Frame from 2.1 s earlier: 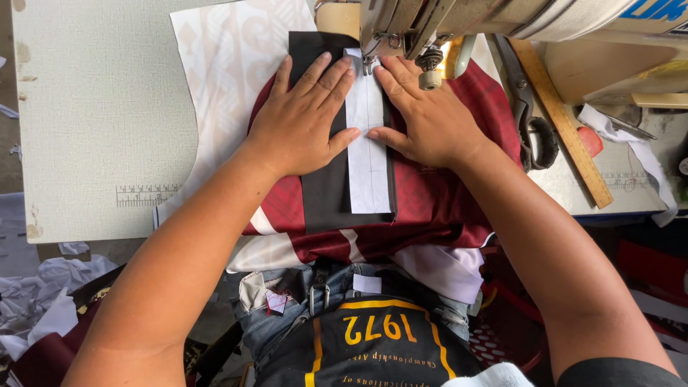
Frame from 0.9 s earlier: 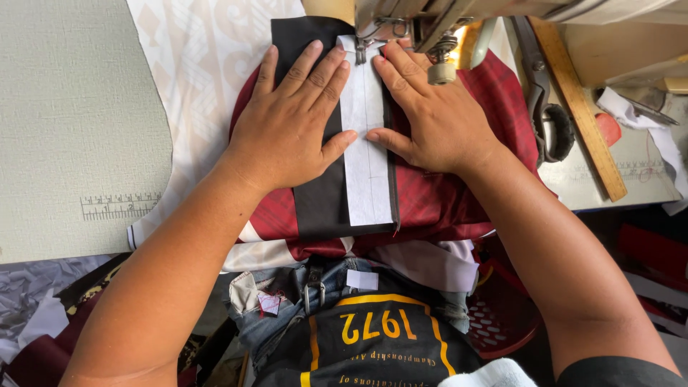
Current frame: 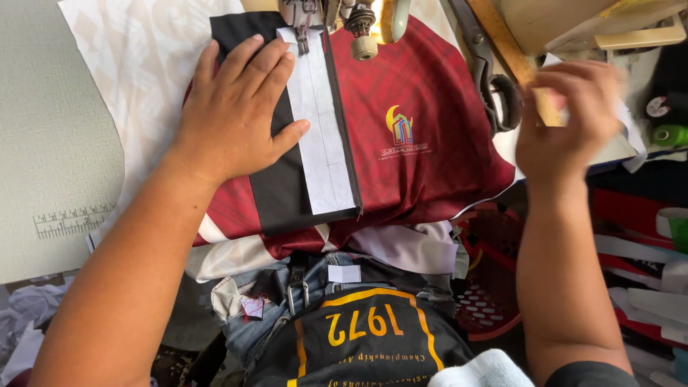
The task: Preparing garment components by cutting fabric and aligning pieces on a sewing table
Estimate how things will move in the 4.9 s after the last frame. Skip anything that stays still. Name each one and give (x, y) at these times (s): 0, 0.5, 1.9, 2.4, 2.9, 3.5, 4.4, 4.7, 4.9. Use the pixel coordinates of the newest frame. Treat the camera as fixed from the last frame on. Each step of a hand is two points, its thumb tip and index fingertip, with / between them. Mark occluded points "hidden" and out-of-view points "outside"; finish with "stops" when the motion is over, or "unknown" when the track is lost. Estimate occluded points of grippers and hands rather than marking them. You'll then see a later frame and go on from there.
maroon and white jersey panel: (317, 161) (308, 168) (313, 163) (307, 166) (309, 168) (300, 179) (306, 216) (304, 210) (306, 206)
left hand: (307, 123)/(289, 55) (306, 129)/(286, 59) (305, 121)/(286, 54) (305, 127)/(286, 62) (306, 125)/(286, 59) (334, 230)/(315, 182) (271, 184)/(296, 186) (277, 186)/(301, 178) (284, 182)/(294, 170)
right hand: (525, 74)/(528, 77) (338, 60)/(319, 28) (536, 96)/(567, 60) (536, 94)/(582, 52) (404, 187)/(409, 133) (380, 179)/(379, 177) (350, 183)/(347, 180) (351, 172)/(352, 170) (354, 160)/(362, 159)

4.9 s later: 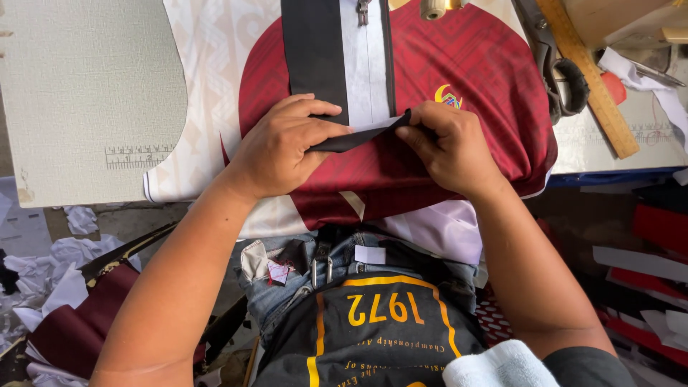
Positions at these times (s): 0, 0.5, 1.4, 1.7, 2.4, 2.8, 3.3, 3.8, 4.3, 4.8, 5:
maroon and white jersey panel: (349, 172) (349, 176) (354, 140) (354, 136) (348, 123) (347, 141) (347, 136) (344, 116) stops
black placket with white interfacing strip: (342, 77) (342, 78) (343, 85) (345, 84) (344, 69) (342, 36) (341, 18) (336, 1) outside (337, 1) outside
left hand: (332, 145)/(345, 133) (341, 153)/(351, 141) (364, 136)/(359, 77) (364, 136)/(359, 78) (364, 111)/(354, 45) (357, 67)/outside (363, 103)/(361, 60) (353, 46)/(349, 31) (346, 63)/(356, 50) (335, 75)/(355, 58) (341, 59)/(350, 38)
right hand: (401, 132)/(409, 132) (398, 139)/(406, 141) (405, 152)/(401, 91) (395, 139)/(397, 93) (383, 136)/(380, 96) (382, 89)/(379, 50) (415, 81)/(384, 64) (390, 47)/(397, 38) (394, 69)/(388, 50) (400, 79)/(383, 57) (389, 75)/(394, 26)

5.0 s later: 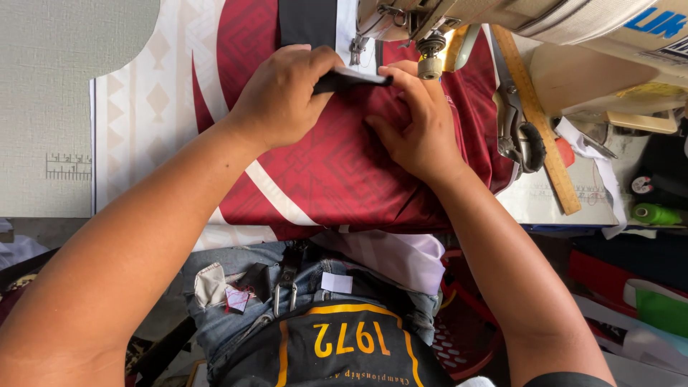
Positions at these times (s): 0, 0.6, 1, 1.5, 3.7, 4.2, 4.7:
maroon and white jersey panel: (323, 151) (328, 156) (330, 154) (327, 153) (329, 139) (324, 122) (310, 132)
black placket with white interfacing strip: (331, 32) (332, 39) (335, 38) (337, 36) (337, 17) (341, 23) (374, 38)
left hand: (328, 93)/(339, 75) (326, 133)/(349, 100) (331, 121)/(349, 94) (332, 106)/(350, 81) (329, 87)/(349, 66) (321, 133)/(282, 67) unknown
right hand: (373, 115)/(384, 72) (387, 127)/(368, 104) (376, 120)/(364, 105) (372, 113)/(367, 97) unknown

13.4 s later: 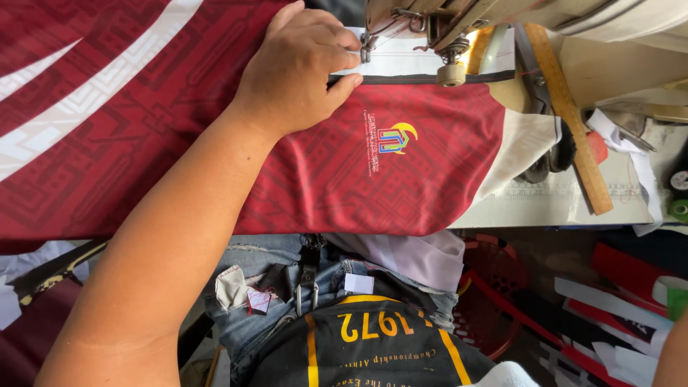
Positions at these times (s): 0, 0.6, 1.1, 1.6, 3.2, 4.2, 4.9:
maroon and white jersey panel: (215, 102) (201, 105) (207, 100) (203, 100) (201, 34) (227, 58) (226, 52)
black placket with white interfacing strip: (409, 52) (408, 52) (410, 53) (407, 54) (398, 118) (389, 117) (380, 88)
left hand: (360, 79)/(353, 70) (364, 85)/(354, 73) (363, 81)/(353, 69) (361, 84)/(349, 71) (318, 36)/(322, 27) (365, 159)/(359, 86) (358, 136)/(359, 64)
right hand: (682, 144)/(672, 131) (648, 154)/(639, 140) (624, 170)/(616, 156) (604, 178)/(597, 164) (420, 173)/(433, 148) (385, 173)/(385, 122) (379, 151)/(376, 117)

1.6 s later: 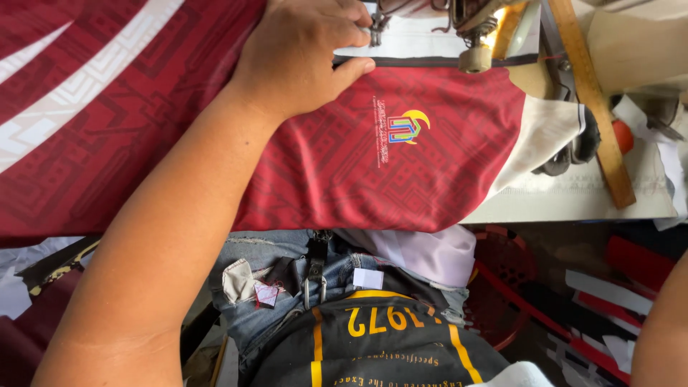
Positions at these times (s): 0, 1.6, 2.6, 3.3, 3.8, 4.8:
maroon and white jersey panel: (204, 86) (200, 13) (229, 40) (228, 33) (221, 27) outside
black placket with white interfacing strip: (425, 34) (414, 105) (403, 105) (395, 72) (393, 55) outside
left hand: (373, 68)/(360, 54) (328, 14)/(333, 4) (376, 150)/(371, 71) (370, 125)/(371, 46) (366, 103)/(366, 17) (371, 18)/outside
right hand: (630, 169)/(622, 154) (436, 167)/(452, 139) (397, 165)/(399, 110) (392, 141)/(390, 105) (390, 123)/(387, 93) (661, 97)/(662, 93)

